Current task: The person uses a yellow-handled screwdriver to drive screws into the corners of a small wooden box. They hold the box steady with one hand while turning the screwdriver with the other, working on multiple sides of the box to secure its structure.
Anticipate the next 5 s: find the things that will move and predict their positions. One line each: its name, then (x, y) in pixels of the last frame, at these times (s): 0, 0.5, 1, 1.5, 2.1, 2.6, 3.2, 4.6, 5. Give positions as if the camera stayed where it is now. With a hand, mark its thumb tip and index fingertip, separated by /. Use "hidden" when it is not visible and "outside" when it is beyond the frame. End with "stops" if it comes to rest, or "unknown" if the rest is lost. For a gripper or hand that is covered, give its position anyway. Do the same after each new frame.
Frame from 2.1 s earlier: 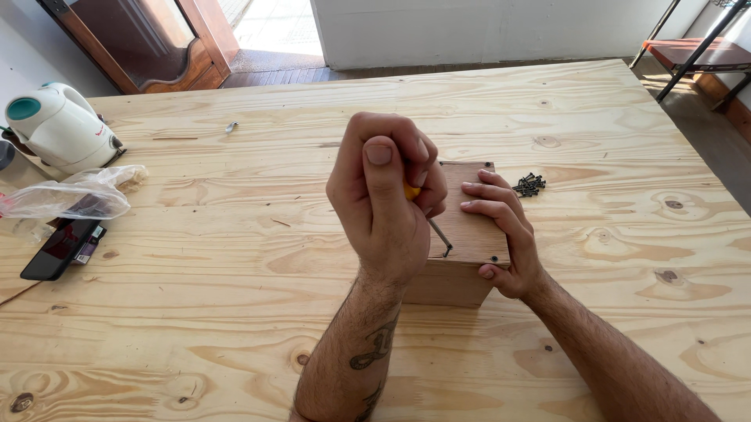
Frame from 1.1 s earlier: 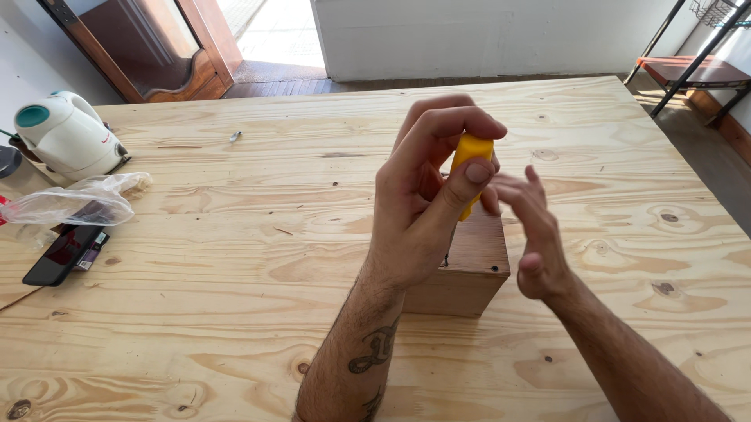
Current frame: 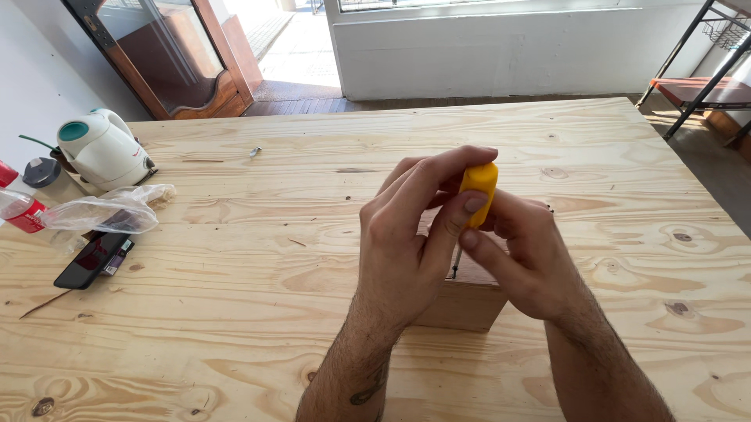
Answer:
yellow-handled screwdriver: (473, 209) (474, 202) (478, 200) (469, 199) (463, 200) (451, 197) (436, 198) (431, 206) (445, 238)
left hand: (470, 190)/(482, 158) (488, 190)/(482, 147) (496, 195)/(481, 138) (488, 189)/(471, 126) (480, 185)/(469, 132) (480, 185)/(452, 145) (435, 175)/(450, 145) (403, 129)/(428, 174) (408, 133)/(429, 193)
right hand: (462, 230)/(448, 214) (461, 233)/(459, 221) (463, 229)/(473, 220) (462, 229)/(462, 216) (454, 227)/(459, 220) (458, 221)/(452, 230) (448, 193)/(453, 171) (447, 205)/(448, 195) (450, 213)/(462, 212)

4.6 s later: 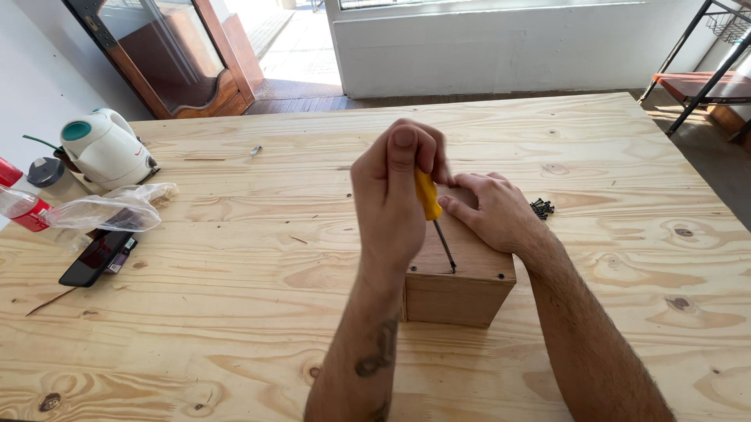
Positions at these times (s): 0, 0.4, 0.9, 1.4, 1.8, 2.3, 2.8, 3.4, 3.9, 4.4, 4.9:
yellow-handled screwdriver: (429, 202) (444, 233) (446, 218) (448, 202) (448, 249) (458, 226) (470, 201) (426, 206) (450, 223) (451, 239) (452, 255)
left hand: (401, 126)/(426, 170) (406, 130)/(428, 189) (475, 134)/(493, 173) (436, 124)/(457, 168) (434, 122)/(456, 173) (461, 117)/(482, 145) (473, 137)/(486, 201) (408, 145)/(439, 208) (427, 116)/(445, 177) (461, 130)/(474, 182) (452, 157)/(447, 208)
right hand: (447, 200)/(448, 191) (450, 208)/(462, 207) (452, 209)/(454, 208) (449, 203)/(458, 204) (453, 209)/(460, 207) (456, 207)/(464, 208) (460, 214)/(463, 210) (468, 213)/(465, 212) (460, 208)/(460, 206) (452, 204)/(464, 206) (461, 196)/(472, 208)

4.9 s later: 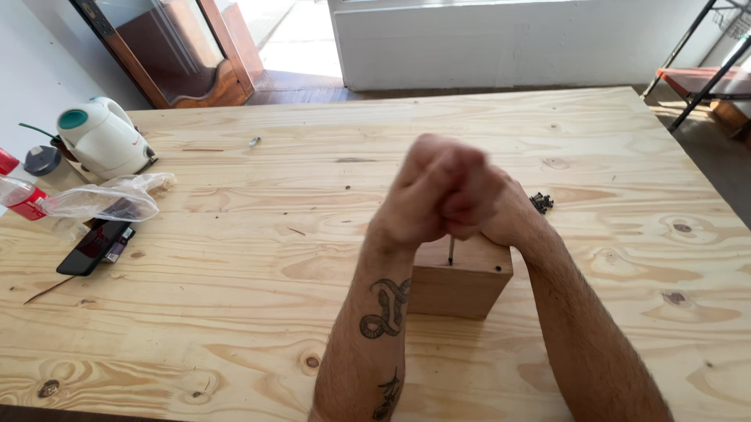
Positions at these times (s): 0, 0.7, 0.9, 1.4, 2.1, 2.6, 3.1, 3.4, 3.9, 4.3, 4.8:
yellow-handled screwdriver: (452, 240) (435, 191) (436, 189) (436, 192) (430, 192) (428, 185) (444, 212) (445, 219) (434, 204) (427, 193) (446, 249)
left hand: (454, 141)/(448, 194) (389, 176)/(402, 72) (324, 132)/(371, 180) (310, 139)/(369, 170) (439, 204)/(430, 123) (443, 191)/(433, 124) (443, 145)/(454, 167) (422, 117)/(452, 166) (452, 125)/(483, 162) (402, 118)/(431, 162) (423, 125)/(455, 159)
right hand: (462, 185)/(472, 198) (440, 210)/(435, 145) (439, 210)/(423, 172) (436, 214)/(423, 181) (434, 214)/(423, 179) (464, 171)/(454, 155) (454, 201)/(461, 202) (449, 206)/(452, 203) (447, 206)/(447, 204) (447, 205)/(453, 200) (444, 208)/(458, 205)

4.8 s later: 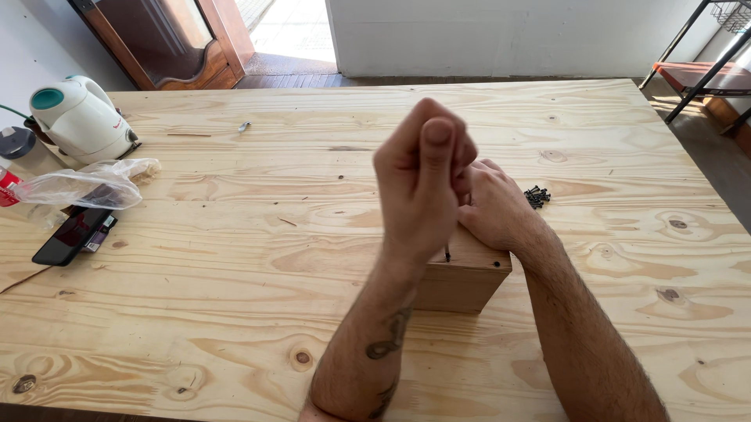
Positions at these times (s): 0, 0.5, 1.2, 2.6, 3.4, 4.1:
yellow-handled screwdriver: (447, 249) (441, 226) (433, 192) (441, 173) hidden hidden
left hand: (426, 115)/(459, 153) (426, 117)/(455, 120) (404, 126)/(439, 138) (425, 100)/(454, 123) (433, 109)/(457, 139) (450, 116)/(476, 140)
right hand: (442, 203)/(455, 200) (440, 201)/(441, 186) (433, 194)/(430, 164) (438, 201)/(441, 185) (440, 199)/(441, 179) (439, 201)/(456, 198)

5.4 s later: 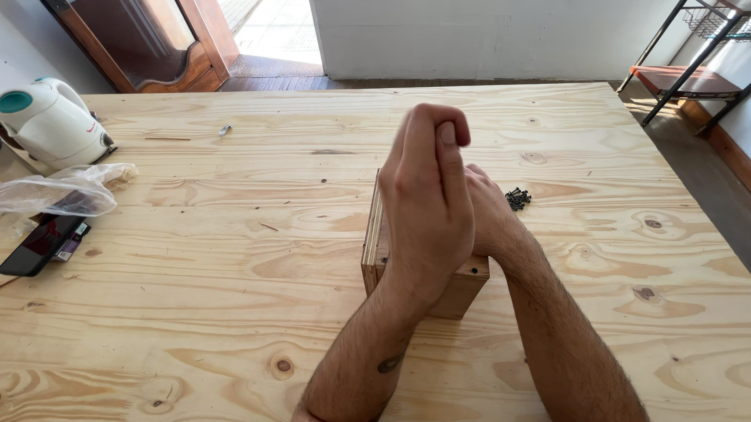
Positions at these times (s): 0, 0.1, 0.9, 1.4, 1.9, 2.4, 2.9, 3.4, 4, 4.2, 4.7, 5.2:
yellow-handled screwdriver: hidden hidden (422, 246) (429, 257) (428, 236) (427, 214) (440, 203) (443, 200) (437, 197) (432, 197) (429, 203) (436, 201)
black screw: hidden hidden (427, 266) (429, 265) (428, 266) (428, 267) (427, 266) (423, 270) (423, 270) (414, 269) stops
left hand: (439, 126)/(467, 138) (437, 118)/(467, 153) (367, 128)/(402, 192) (447, 124)/(461, 184) (478, 149)/(484, 189) (430, 118)/(429, 172) (439, 143)/(464, 183) (459, 186)/(412, 87) (329, 223)/(365, 188) (356, 219)/(383, 189) (355, 227)/(371, 194) (335, 158)/(334, 108)
right hand: (427, 206)/(429, 205) (428, 205)/(429, 205) (432, 206)/(437, 199) (434, 206)/(437, 202) (434, 203)/(435, 199) (434, 204)/(449, 207) (432, 203)/(432, 200) (454, 194)/(424, 127) (432, 186)/(427, 168) (430, 187)/(421, 170) (422, 190)/(408, 160) (420, 214)/(413, 188)

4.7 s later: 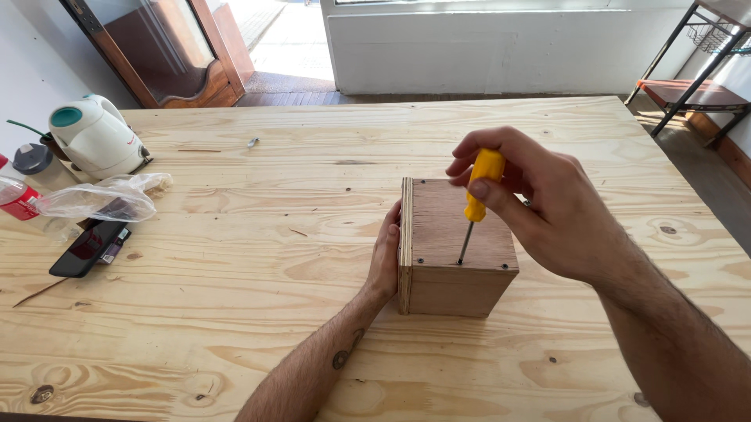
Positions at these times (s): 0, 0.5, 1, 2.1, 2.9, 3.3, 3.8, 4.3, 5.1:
yellow-handled screwdriver: (479, 197) (480, 198) hidden (477, 245) (473, 238) (470, 234) (443, 213) (514, 263) (555, 190)
black screw: (460, 261) (462, 262) hidden (471, 264) (470, 261) (469, 260) (471, 261) (433, 250) (406, 242)
left hand: (391, 226)/(402, 198) (398, 157)/(392, 115) (513, 126)/(513, 186) (509, 138)/(508, 187) (506, 146)/(510, 185) (485, 141)/(490, 190) (421, 181)/(453, 185) (543, 271)/(540, 264) (375, 234)/(339, 196)
right hand: (472, 186)/(460, 159) (466, 208)/(458, 186) (491, 245)/(477, 242) (479, 239)/(464, 236) (489, 247)/(480, 248) (486, 247)/(463, 241) (505, 226)/(460, 207) (515, 277)/(514, 246) (529, 181)/(519, 200)

